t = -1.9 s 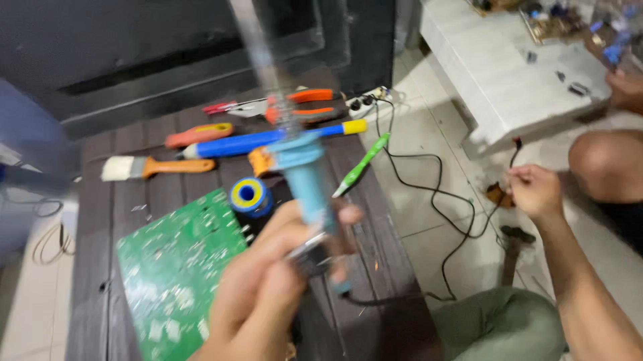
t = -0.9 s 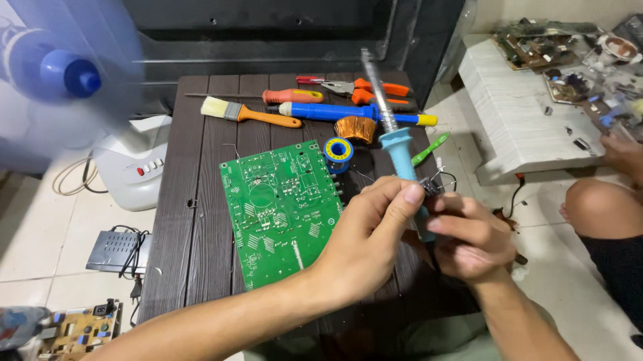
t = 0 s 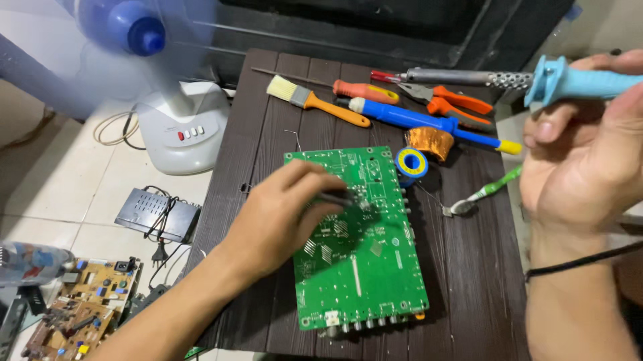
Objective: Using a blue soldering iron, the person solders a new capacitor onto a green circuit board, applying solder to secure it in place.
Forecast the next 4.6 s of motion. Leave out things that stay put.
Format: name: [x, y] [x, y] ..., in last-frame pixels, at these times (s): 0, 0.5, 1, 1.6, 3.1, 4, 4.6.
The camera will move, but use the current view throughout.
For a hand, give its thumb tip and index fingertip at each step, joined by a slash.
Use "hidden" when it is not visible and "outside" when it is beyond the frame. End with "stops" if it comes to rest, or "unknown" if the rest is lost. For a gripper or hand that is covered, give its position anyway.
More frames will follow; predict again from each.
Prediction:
blue soldering iron: [548, 82] [487, 169] [482, 172] [483, 169] [458, 180] stops
black cylindrical capacitor: [337, 199] [342, 200] [339, 202] [340, 205] [347, 192] stops
green circuit board: [354, 239] [354, 239] [354, 239] [362, 238] [363, 227] stops
left hand: [339, 204]/[340, 185] [344, 206]/[340, 189] [335, 207]/[339, 192] [336, 215]/[339, 195] [342, 191]/[345, 183] stops
right hand: [638, 93]/[616, 66] [538, 151]/[542, 128] [525, 151]/[536, 148] [523, 149]/[519, 156] [493, 158]/[479, 165] [495, 157]/[480, 166] [489, 154]/[476, 162]

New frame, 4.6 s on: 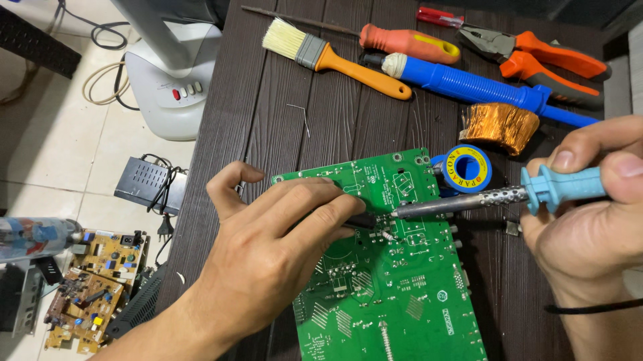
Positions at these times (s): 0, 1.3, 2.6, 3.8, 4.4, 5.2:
blue soldering iron: [539, 191] [541, 190] [540, 191] [547, 187] [564, 182] [603, 173]
left hand: [350, 213]/[354, 208] [352, 217]/[352, 207] [351, 218]/[351, 208] [349, 219]/[349, 209] [349, 221]/[352, 205] [372, 254]/[353, 204]
right hand: [616, 164]/[577, 166] [620, 163]/[582, 170] [616, 165]/[581, 171] [615, 160]/[591, 173] [642, 152]/[611, 169] outside

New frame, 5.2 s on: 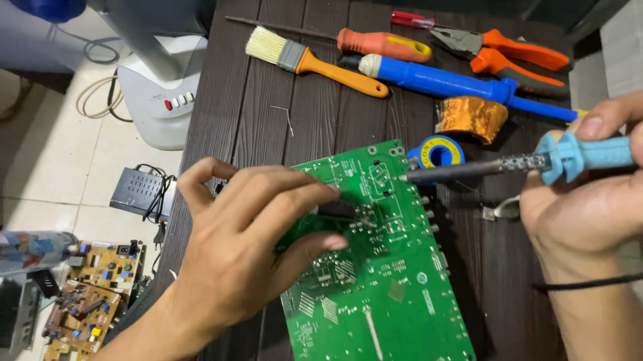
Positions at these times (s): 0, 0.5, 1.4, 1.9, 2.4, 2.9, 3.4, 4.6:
blue soldering iron: [558, 157] outside [584, 166] [630, 158] outside outside outside [583, 137]
blue solder spool with yellow label: [439, 156] [446, 166] [441, 163] [443, 161] [424, 137] stops
thin piece of solder wire: hidden [481, 204] [481, 204] [481, 204] hidden hidden hidden [403, 144]
left hand: [349, 239]/[329, 194] [447, 179]/[436, 148] [426, 192]/[444, 148] [426, 187]/[447, 144] [478, 183]/[483, 187] [493, 179]/[472, 196] [337, 181]/[335, 189] [388, 152]/[404, 130]
right hand: [639, 130]/[609, 142] outside outside outside outside outside outside outside/[642, 119]

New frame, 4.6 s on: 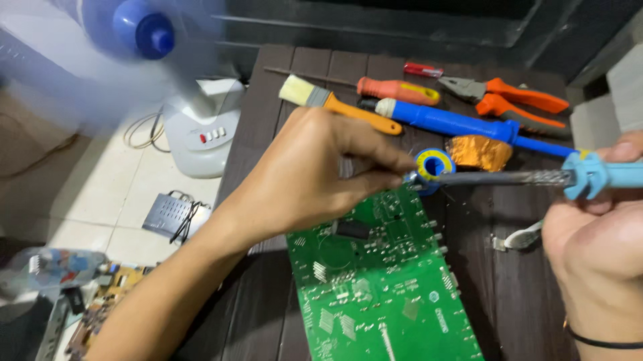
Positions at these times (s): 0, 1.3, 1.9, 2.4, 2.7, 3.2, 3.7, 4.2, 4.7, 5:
blue soldering iron: [583, 176] [521, 202] [518, 208] [509, 207] [509, 208] [508, 208] [507, 209] [506, 208] [508, 209] [511, 209]
thin piece of solder wire: [412, 178] [378, 210] [376, 211] [374, 215] [375, 215] [373, 216] [375, 218] stops
left hand: [399, 185]/[412, 166] [369, 200]/[371, 205] [370, 201]/[367, 202] [368, 205]/[367, 203] [368, 206]/[366, 206] [369, 207]/[366, 206] [369, 209]/[367, 213] stops
right hand: outside/[635, 162] [581, 180]/[562, 187] [577, 184]/[564, 194] [568, 185]/[548, 189] [568, 185]/[548, 192] [564, 186]/[543, 189] [564, 186]/[543, 189] [563, 185]/[544, 190] [566, 186]/[547, 191] [570, 183]/[555, 193]

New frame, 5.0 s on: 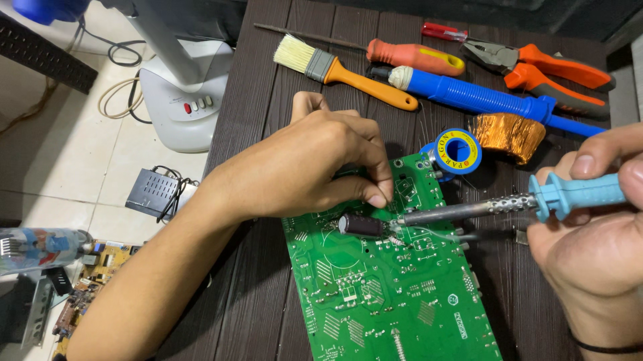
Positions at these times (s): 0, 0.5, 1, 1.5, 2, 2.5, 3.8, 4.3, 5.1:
blue soldering iron: [547, 198] [543, 198] [542, 196] [542, 196] [542, 195] [541, 196] [535, 193] [543, 194] [572, 184]
thin piece of solder wire: [390, 213] [390, 213] [390, 213] [390, 216] [390, 218] [391, 216] [393, 209] [397, 188] [374, 144]
left hand: [383, 201]/[382, 203] [383, 203]/[382, 205] [384, 205]/[383, 207] [384, 209]/[386, 212] [386, 212]/[388, 213] [386, 210]/[388, 211] [396, 201]/[384, 196] [396, 179]/[387, 174] [365, 134]/[356, 137]
right hand: [629, 170]/[603, 181] [626, 172]/[598, 179] [624, 172]/[590, 175] [627, 172]/[589, 176] [631, 168]/outside [632, 168]/outside [621, 166]/[637, 162] [632, 167]/outside outside

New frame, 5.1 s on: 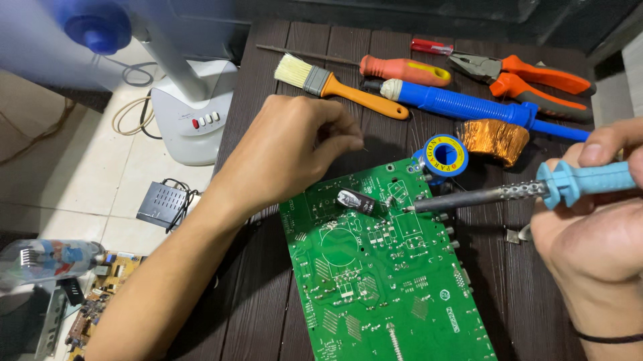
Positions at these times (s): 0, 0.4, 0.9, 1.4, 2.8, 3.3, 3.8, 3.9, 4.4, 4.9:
blue soldering iron: [554, 185] [550, 185] [554, 185] [546, 188] [520, 192] [519, 192] [529, 191] [535, 190] [546, 186] [550, 183]
left hand: [358, 142]/[349, 145] [337, 126]/[335, 129] [364, 139]/[353, 143] [352, 219]/[366, 194] [356, 222]/[361, 198] [355, 222]/[361, 200] [354, 221]/[361, 199] [355, 220]/[361, 198] [357, 223]/[362, 199] [355, 227]/[366, 198]
right hand: [635, 156]/[629, 194] [634, 159]/[608, 170] [638, 161]/[609, 169] [623, 167]/[592, 167] [596, 165]/[608, 161] [595, 165]/[610, 163] [607, 168]/[612, 164] [612, 167]/[582, 169] [625, 162]/[619, 179] [633, 161]/[620, 174]

